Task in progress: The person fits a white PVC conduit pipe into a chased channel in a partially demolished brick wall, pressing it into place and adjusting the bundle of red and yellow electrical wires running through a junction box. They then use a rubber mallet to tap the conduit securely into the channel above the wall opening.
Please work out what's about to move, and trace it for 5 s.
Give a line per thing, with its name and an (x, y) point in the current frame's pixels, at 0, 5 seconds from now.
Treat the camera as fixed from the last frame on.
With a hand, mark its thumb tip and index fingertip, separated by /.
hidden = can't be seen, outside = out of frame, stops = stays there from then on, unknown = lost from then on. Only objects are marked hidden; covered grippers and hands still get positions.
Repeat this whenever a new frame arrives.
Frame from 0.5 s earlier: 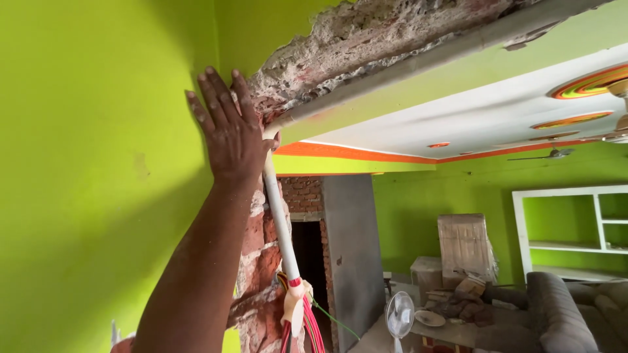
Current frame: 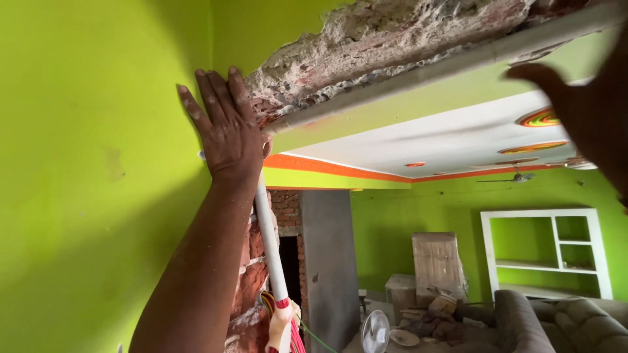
white PVC conduit pipe: (264, 211) (254, 219)
right hand: (495, 73)/outside outside

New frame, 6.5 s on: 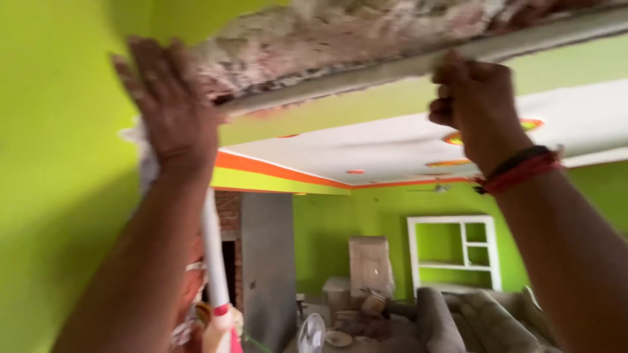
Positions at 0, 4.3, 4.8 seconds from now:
white PVC conduit pipe: (211, 226) (132, 255) (132, 255)
left hand: (195, 90)/(169, 35) outside outside

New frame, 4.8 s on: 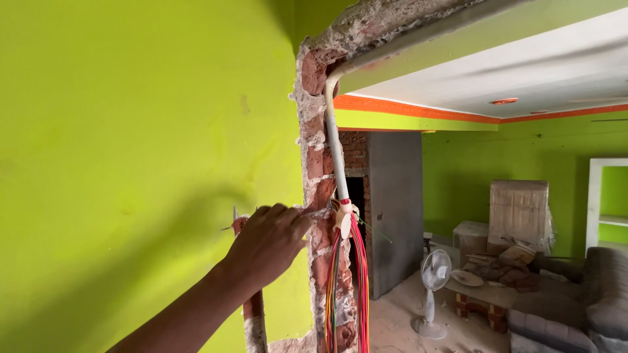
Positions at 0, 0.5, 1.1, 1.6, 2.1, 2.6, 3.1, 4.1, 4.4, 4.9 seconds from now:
white PVC conduit pipe: (334, 139) (334, 139) (337, 119) (337, 123) (341, 125) stops
round white junction box: (344, 218) (344, 218) (344, 218) (344, 218) (344, 218) (344, 218) (356, 230) stops
red and yellow wire bundle: (362, 279) (362, 279) (362, 279) (362, 279) (362, 279) (362, 279) (372, 251) (368, 246) (370, 247) (377, 249)
left hand: (304, 241)/(302, 224) (306, 135)/(299, 123) (349, 153)/(350, 139) (340, 178)/(346, 170) (344, 182)/(351, 172) (356, 190)/(353, 171) (357, 189)/(352, 169) (355, 196)/(356, 173) (348, 196)/(353, 176) (348, 193)/(350, 176)

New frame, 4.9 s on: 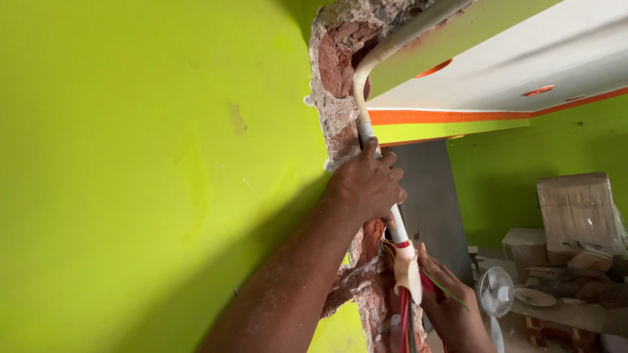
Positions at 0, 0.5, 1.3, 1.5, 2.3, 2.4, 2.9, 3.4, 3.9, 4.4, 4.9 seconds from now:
round white junction box: (409, 277) (412, 272) (419, 268) (420, 266) (420, 263) (420, 260) (415, 252) (411, 261) (411, 260) (407, 254) (408, 252)
red and yellow wire bundle: (430, 286) (432, 285) (437, 287) (442, 290) outside outside (451, 334) (443, 310) (429, 280) stops
left hand: (383, 220)/(381, 198) (388, 228)/(387, 198) (390, 221)/(393, 197) (390, 216)/(394, 197) (389, 214)/(394, 197) (388, 214)/(394, 198) (379, 209)/(387, 195) (382, 209)/(386, 195) (382, 211)/(387, 196) (376, 216)/(380, 197) (376, 213)/(380, 190)
right hand: (410, 289)/(421, 248) (412, 288)/(427, 246) (420, 277)/(430, 247) (420, 273)/(431, 250) (412, 252)/(420, 247) (411, 248)/(420, 243) (405, 243)/(420, 243) (448, 297)/(446, 248) (415, 285)/(429, 252) (414, 278)/(424, 247) (409, 275)/(422, 248)

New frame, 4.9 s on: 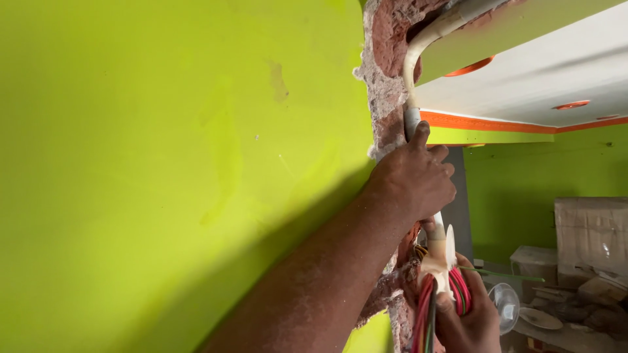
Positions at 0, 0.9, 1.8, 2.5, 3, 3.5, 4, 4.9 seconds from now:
white PVC conduit pipe: (412, 122) (452, 131) (443, 119) (439, 172) stops
round white junction box: (439, 263) (446, 268) (447, 267) (429, 272) (418, 276) (415, 263) (423, 261) (415, 261)
red and yellow wire bundle: (460, 290) outside outside outside outside outside outside outside
red, yellow, green and black wire bundle: (425, 316) (425, 316) (425, 316) outside outside outside outside outside
left hand: (412, 217)/(417, 192) (415, 210)/(421, 200) (421, 206)/(423, 192) (414, 287)/(403, 282) (403, 347)/(389, 320) (403, 306)/(383, 280) (406, 295)/(403, 283) (397, 314)/(390, 297)
right hand: (438, 287)/(452, 260) (491, 330)/(513, 282) (448, 305)/(468, 258) (432, 313)/(450, 261) (413, 305)/(436, 246) (410, 298)/(431, 235) (419, 283)/(408, 252) (422, 276)/(403, 235)

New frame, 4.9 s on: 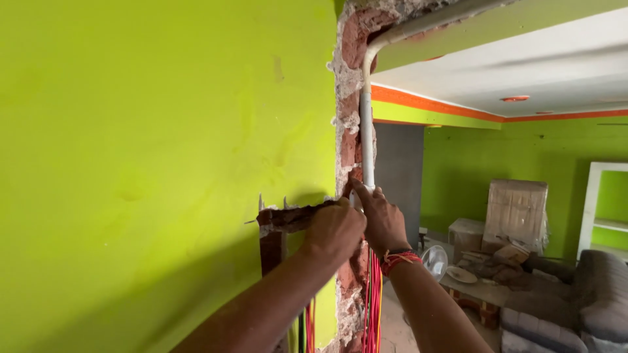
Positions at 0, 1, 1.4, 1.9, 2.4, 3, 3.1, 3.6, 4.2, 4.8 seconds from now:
red and yellow wire bundle: (373, 304) (363, 276) (368, 220) (363, 213) (366, 210) (368, 209) (366, 205) (368, 204) (364, 213) (365, 217)
red, yellow, green and black wire bundle: (307, 324) (287, 282) (290, 283) (287, 272) (336, 199) (338, 200) (337, 199) (339, 198) (337, 205) (289, 278)
left hand: (343, 229)/(339, 219) (315, 213)/(314, 206) (317, 214)/(316, 208) (312, 216)/(313, 206) (316, 214)/(316, 203) (316, 218)/(317, 206) (317, 218)/(316, 207) (318, 216)/(320, 204) (315, 222)/(317, 209) (314, 223)/(317, 206)
right hand: (364, 207)/(355, 178) (343, 207)/(369, 179) (351, 215)/(382, 194) (352, 213)/(363, 217) (354, 212)/(366, 220) (355, 212)/(366, 215) (356, 211)/(366, 213) (357, 209)/(369, 212) (352, 214)/(361, 221) (354, 221)/(360, 226)

